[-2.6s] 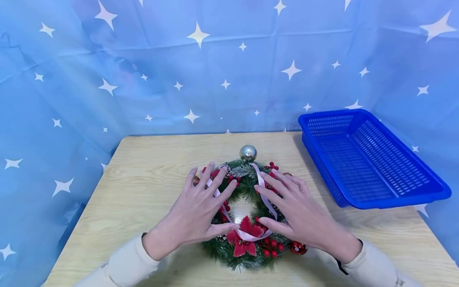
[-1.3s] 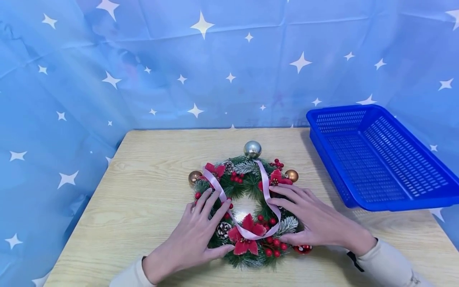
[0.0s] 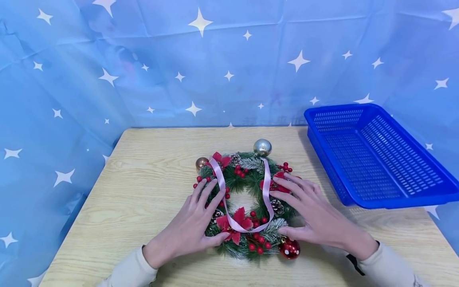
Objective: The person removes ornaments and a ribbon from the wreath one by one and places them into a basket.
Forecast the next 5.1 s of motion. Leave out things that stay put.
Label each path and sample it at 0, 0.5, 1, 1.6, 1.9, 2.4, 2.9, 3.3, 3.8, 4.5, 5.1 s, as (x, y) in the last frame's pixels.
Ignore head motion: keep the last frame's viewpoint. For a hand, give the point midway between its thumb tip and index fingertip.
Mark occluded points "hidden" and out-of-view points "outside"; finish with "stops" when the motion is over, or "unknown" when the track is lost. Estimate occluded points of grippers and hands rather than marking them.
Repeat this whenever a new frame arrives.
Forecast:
red polka-dot ball ornament: (290, 249) (287, 249) (277, 255) (274, 256) (274, 255) (274, 255) (276, 255) (279, 253) (283, 246) (296, 221) (317, 189)
large silver ball ornament: (263, 148) (265, 148) (269, 151) (275, 152) stops
right hand: (278, 211) (274, 211) (272, 212) (280, 204) (281, 212) (286, 242) (281, 258) (284, 257) (289, 249) (303, 225) (326, 192)

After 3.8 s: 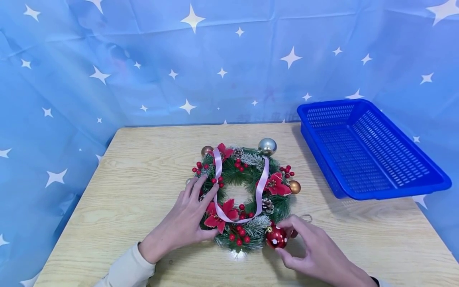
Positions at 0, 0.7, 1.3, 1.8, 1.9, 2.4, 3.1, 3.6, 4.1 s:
red polka-dot ball ornament: (276, 238) (288, 213) (308, 181) (334, 158) (336, 155) (344, 151) (342, 163) (344, 172) hidden
right hand: (282, 240) (295, 217) (318, 184) (343, 160) (346, 158) (354, 153) (348, 167) (346, 176) (346, 168)

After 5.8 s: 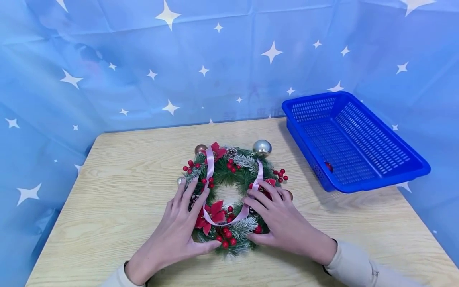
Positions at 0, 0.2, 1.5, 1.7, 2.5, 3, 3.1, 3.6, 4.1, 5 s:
small gold ball ornament: (288, 195) (289, 197) hidden hidden hidden (278, 212) (280, 211) (279, 211) (279, 208) (306, 174)
large silver ball ornament: (262, 149) (264, 150) (268, 153) (269, 153) (271, 156) (273, 160) stops
right hand: (250, 218) (250, 219) (254, 212) (257, 209) (258, 204) (263, 206) (269, 206) (281, 208) (283, 211) (312, 177)

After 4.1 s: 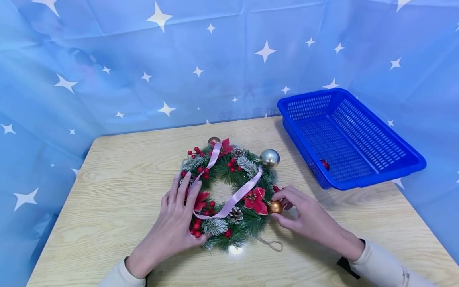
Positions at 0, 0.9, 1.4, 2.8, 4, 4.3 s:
small gold ball ornament: (275, 207) (301, 172) (328, 157) (337, 170) stops
right hand: (279, 210) (307, 176) (333, 158) (344, 170) (284, 192) (266, 203)

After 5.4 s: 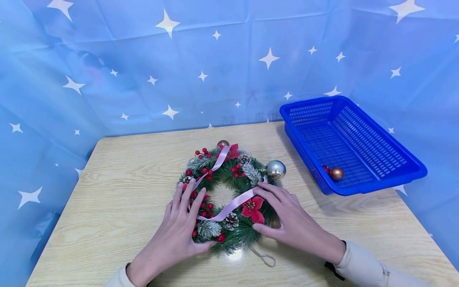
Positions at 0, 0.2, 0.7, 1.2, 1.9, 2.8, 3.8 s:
large silver ball ornament: (275, 170) (276, 170) (276, 173) (274, 177) (275, 185) (276, 185) (282, 171)
left hand: (215, 216) (213, 215) (212, 215) (212, 214) (210, 209) (208, 204) (208, 203)
right hand: (259, 207) (264, 203) (262, 205) (262, 206) (259, 214) (279, 186) (291, 171)

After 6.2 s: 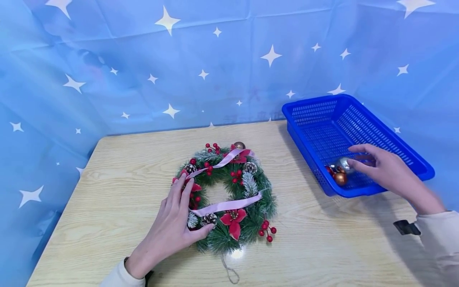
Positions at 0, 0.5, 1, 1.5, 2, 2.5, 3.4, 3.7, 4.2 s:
left hand: (209, 200) (208, 200) (208, 200) (207, 200) (205, 198) (200, 201) (198, 196) stops
right hand: (354, 157) (338, 162) (298, 184) (267, 196) (261, 198) (259, 203) (258, 197) (257, 201) (264, 190)

